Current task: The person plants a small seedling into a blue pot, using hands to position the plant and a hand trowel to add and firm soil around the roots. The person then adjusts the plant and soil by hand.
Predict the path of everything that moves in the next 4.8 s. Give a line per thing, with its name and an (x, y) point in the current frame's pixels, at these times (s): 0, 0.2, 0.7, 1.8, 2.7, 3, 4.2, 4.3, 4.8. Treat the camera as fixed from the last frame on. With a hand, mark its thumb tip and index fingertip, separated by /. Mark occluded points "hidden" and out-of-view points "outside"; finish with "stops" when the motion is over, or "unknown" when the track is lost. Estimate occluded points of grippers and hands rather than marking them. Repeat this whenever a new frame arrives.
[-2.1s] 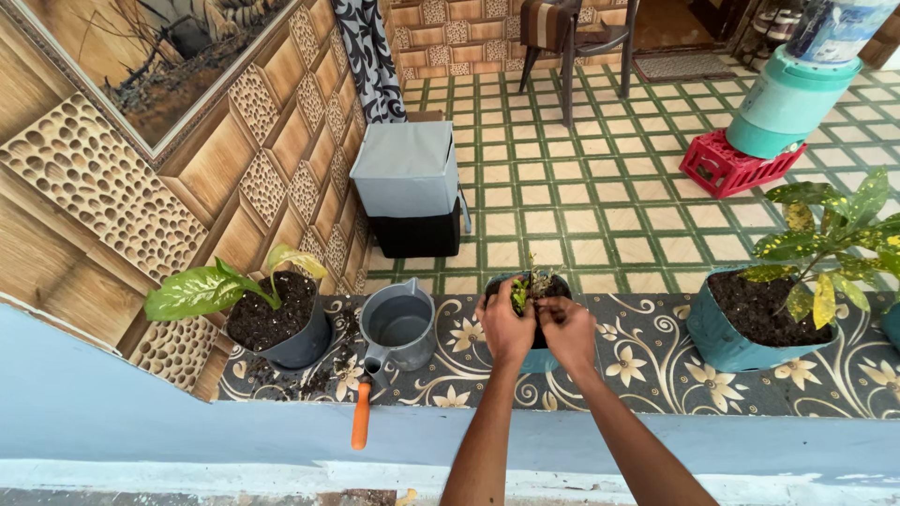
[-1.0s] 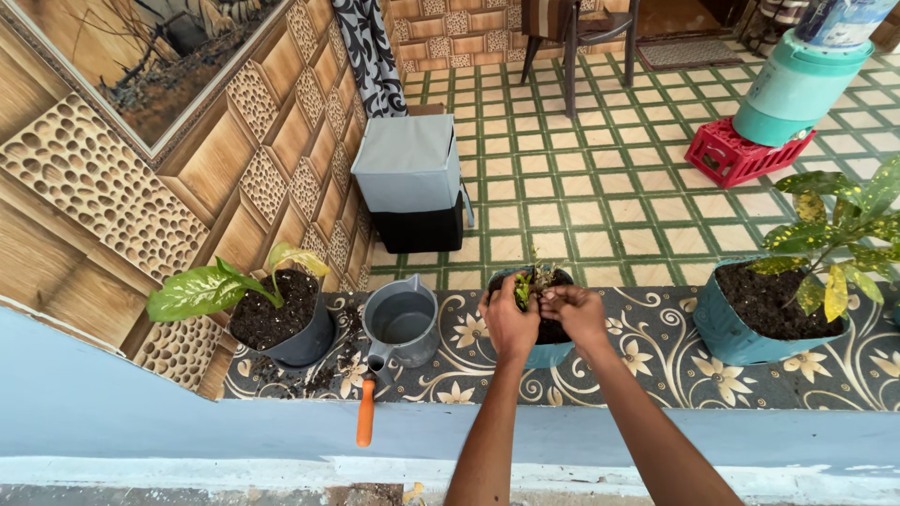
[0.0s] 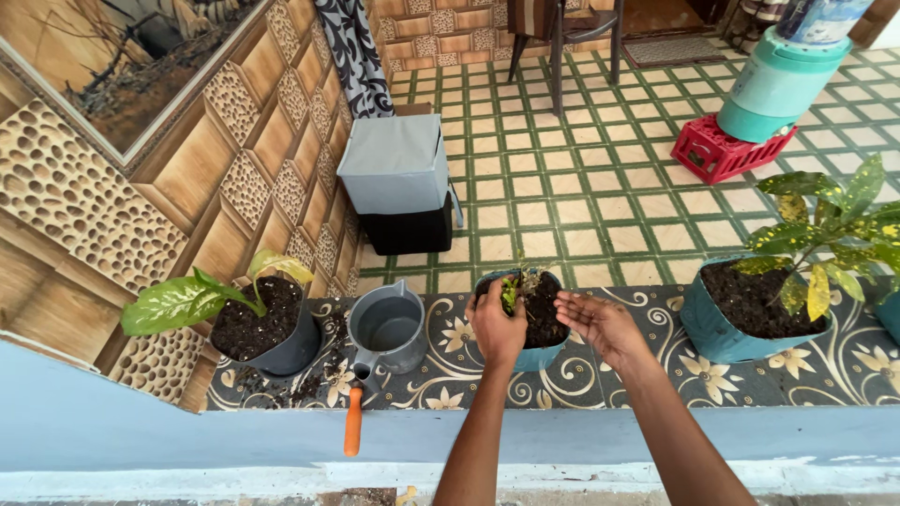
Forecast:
left hand: (519, 301)/(507, 276) (520, 301)/(509, 277) (519, 301)/(508, 277) (520, 300)/(510, 277) (522, 298)/(508, 280) (532, 297)/(510, 268) (546, 270)/(543, 271) (541, 273)/(542, 270) (538, 317)/(540, 309)
right hand: (580, 297)/(563, 296) (594, 303)/(587, 302) (592, 308)/(585, 303) (581, 310)/(578, 301) (558, 277)/(559, 272) (559, 276)/(555, 269) (560, 277)/(556, 269) (563, 276)/(557, 268) (554, 316)/(546, 314)

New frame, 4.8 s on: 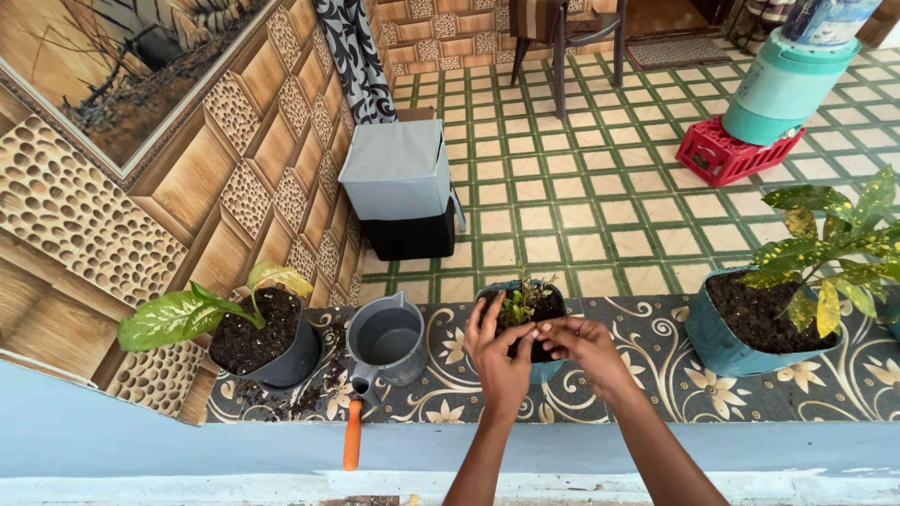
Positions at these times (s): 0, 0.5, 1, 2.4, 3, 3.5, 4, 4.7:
left hand: (532, 333)/(534, 324) (524, 329)/(521, 321) (504, 316)/(499, 305) (517, 314)/(492, 287) (526, 321)/(500, 278) stops
right hand: (549, 329)/(541, 327) (588, 322)/(586, 318) (571, 316)/(565, 297) (556, 312)/(550, 283) (532, 287)/(527, 271) (531, 287)/(529, 279) (580, 273)/(576, 266) (589, 323)/(594, 323)

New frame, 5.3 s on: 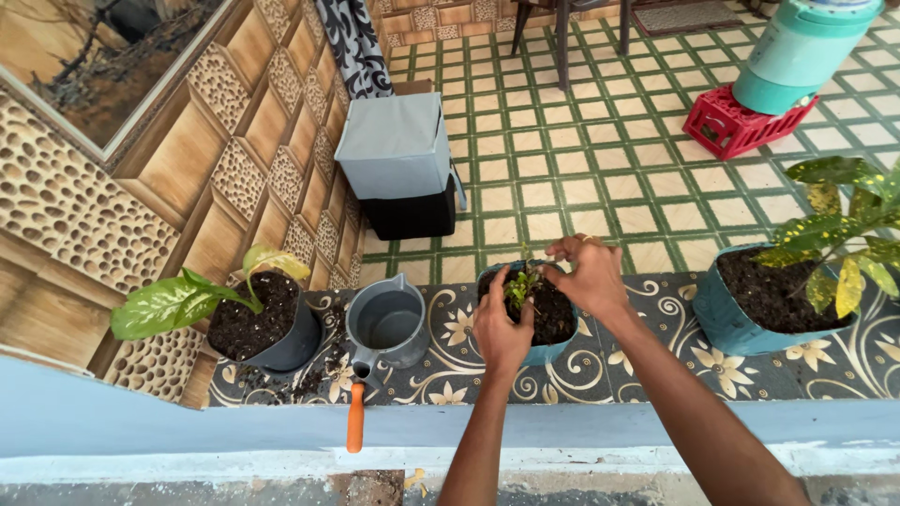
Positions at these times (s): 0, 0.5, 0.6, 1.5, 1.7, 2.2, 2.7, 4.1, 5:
right hand: (545, 272)/(551, 252) (554, 270)/(553, 260) (554, 268)/(553, 261) (616, 295)/(611, 291) (615, 311)/(609, 309) (574, 292)/(576, 283) (551, 273)/(561, 261) (606, 278)/(603, 272) (530, 287)/(534, 278)

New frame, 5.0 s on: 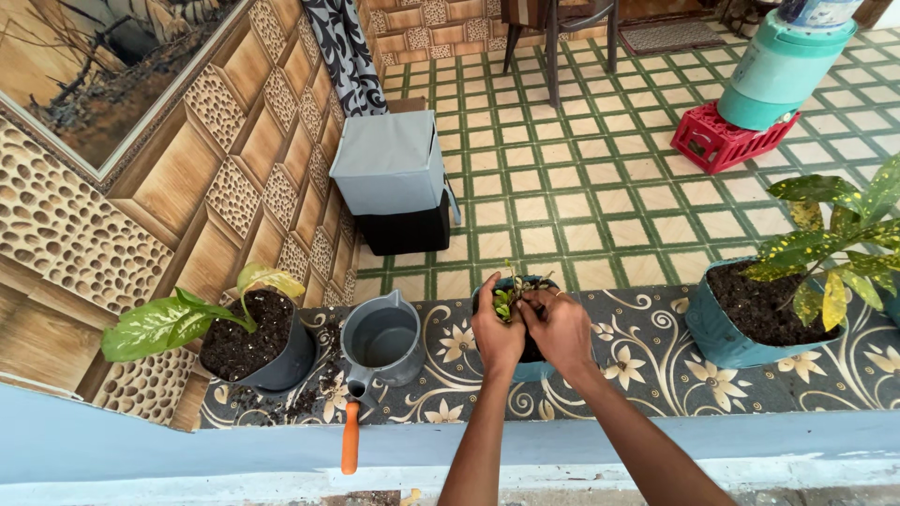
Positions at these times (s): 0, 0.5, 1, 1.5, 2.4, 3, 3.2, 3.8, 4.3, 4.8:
left hand: (517, 305)/(499, 272) (513, 307)/(499, 274) (514, 308)/(498, 274) (517, 305)/(500, 275) (514, 286)/(510, 282) (516, 292)/(513, 290) (510, 304)/(506, 302) (586, 346)/(584, 344) (594, 364)/(594, 351) (584, 354)/(581, 335)
right hand: (523, 303)/(527, 294) (528, 319)/(529, 314) (579, 310)/(580, 301) (527, 305)/(532, 305) (606, 338)/(605, 318) (591, 334)/(593, 324) (587, 333)/(589, 325) (596, 333)/(597, 327) (615, 341)/(615, 332) (600, 342)/(600, 327)

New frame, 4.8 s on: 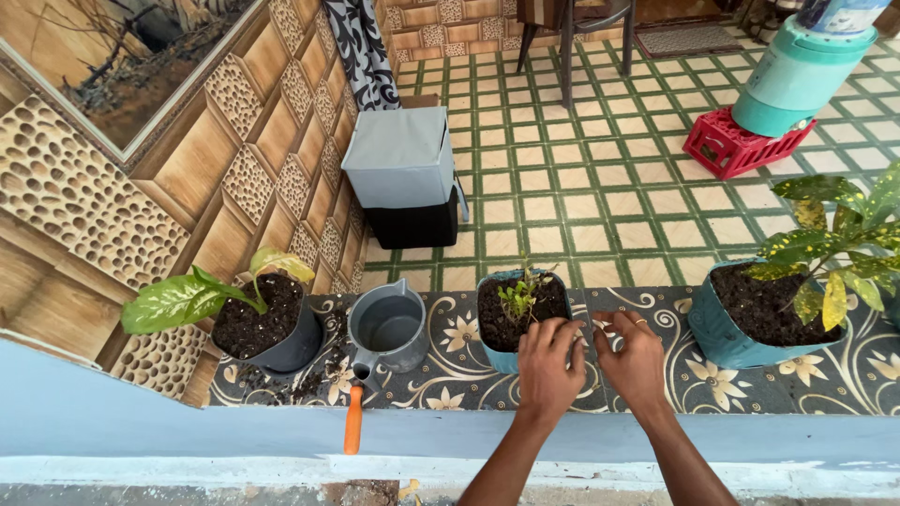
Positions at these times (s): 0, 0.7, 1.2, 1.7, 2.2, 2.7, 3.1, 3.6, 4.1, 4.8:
hand cultivator with orange handle: (356, 387) (356, 387) (356, 387) (332, 373) (302, 387) (340, 390) (318, 390) (264, 401) (400, 408) (510, 414)
gray plastic water jug: (388, 326) (388, 326) (388, 326) (416, 324) (386, 339) stops
left hand: (580, 341)/(578, 322) (376, 391)/(367, 378) (406, 357)/(404, 347) (407, 326)/(398, 312) (389, 369)/(376, 361) (383, 414)/(392, 417) (380, 414)/(379, 408) (405, 436)/(373, 419) (470, 455)/(464, 438) (481, 332)/(487, 327)
right hand: (596, 330)/(597, 315) (412, 407)/(407, 390) (417, 359)/(410, 350) (476, 310)/(474, 281) (426, 328)/(419, 306) (374, 386)/(390, 367) (362, 383)/(378, 365) (366, 380)/(368, 361) (465, 386)/(452, 380) (535, 417)/(522, 405)

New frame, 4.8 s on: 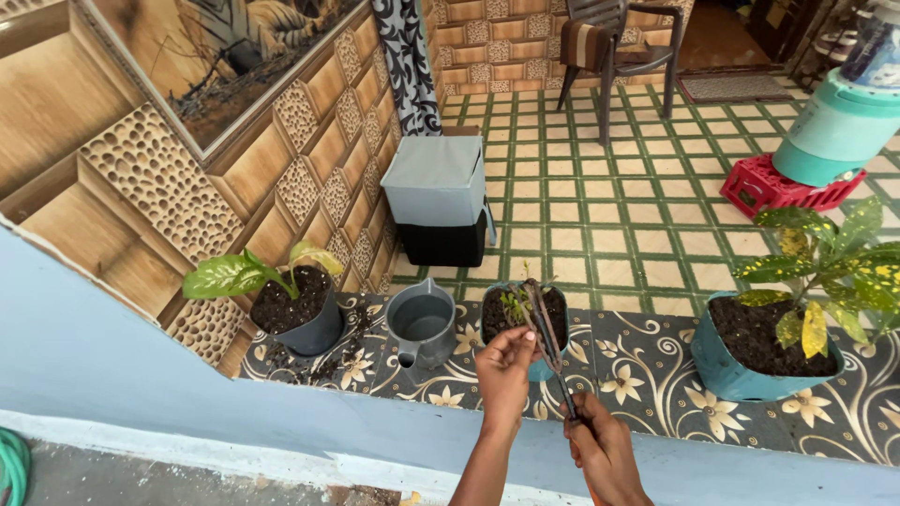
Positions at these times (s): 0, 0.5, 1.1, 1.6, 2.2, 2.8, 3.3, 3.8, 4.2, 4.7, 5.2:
hand cultivator with orange handle: (565, 394) (656, 386) (656, 373) (647, 364) (643, 368) (650, 383) (656, 403) (657, 425) (662, 432) (649, 366) (645, 360)
left hand: (530, 334)/(535, 330) (570, 328)/(530, 278) (573, 297)/(553, 265) (571, 300)/(549, 275) (571, 299)/(557, 278) stops
right hand: (574, 423)/(561, 410) (650, 400)/(640, 382) (647, 381)/(634, 371) (642, 369)/(635, 358) (644, 377)/(638, 370) (645, 391)/(638, 392) (649, 413)/(644, 409) (653, 433)/(647, 441) (654, 442)/(649, 435) (644, 374)/(631, 371) (645, 367)/(637, 364)

